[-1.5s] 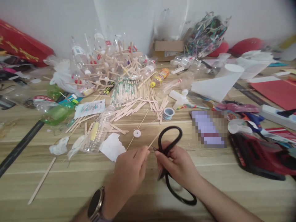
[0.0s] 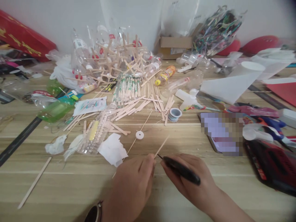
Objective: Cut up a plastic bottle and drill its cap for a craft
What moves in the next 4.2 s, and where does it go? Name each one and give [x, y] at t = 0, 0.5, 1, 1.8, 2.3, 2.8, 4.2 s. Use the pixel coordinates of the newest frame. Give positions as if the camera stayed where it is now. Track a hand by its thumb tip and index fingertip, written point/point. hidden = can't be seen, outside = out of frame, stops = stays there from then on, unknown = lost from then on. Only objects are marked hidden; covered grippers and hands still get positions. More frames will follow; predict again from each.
black scissors: [178, 168] [180, 172] [181, 168] [185, 167] [190, 168] [191, 172] [180, 174]
wooden popsicle stick: [156, 154] [156, 155] [156, 153] [150, 150] [157, 155] stops
left hand: [152, 164]/[155, 161] [153, 164]/[155, 161] [152, 163]/[157, 161] [148, 153]/[150, 157] [150, 163]/[154, 158] [151, 165]/[155, 161] [152, 163]/[154, 164]
right hand: [164, 160]/[164, 171] [164, 160]/[166, 174] [165, 161]/[163, 165] [165, 163]/[162, 166] [165, 164]/[165, 169] [166, 166]/[168, 175] [163, 164]/[158, 163]

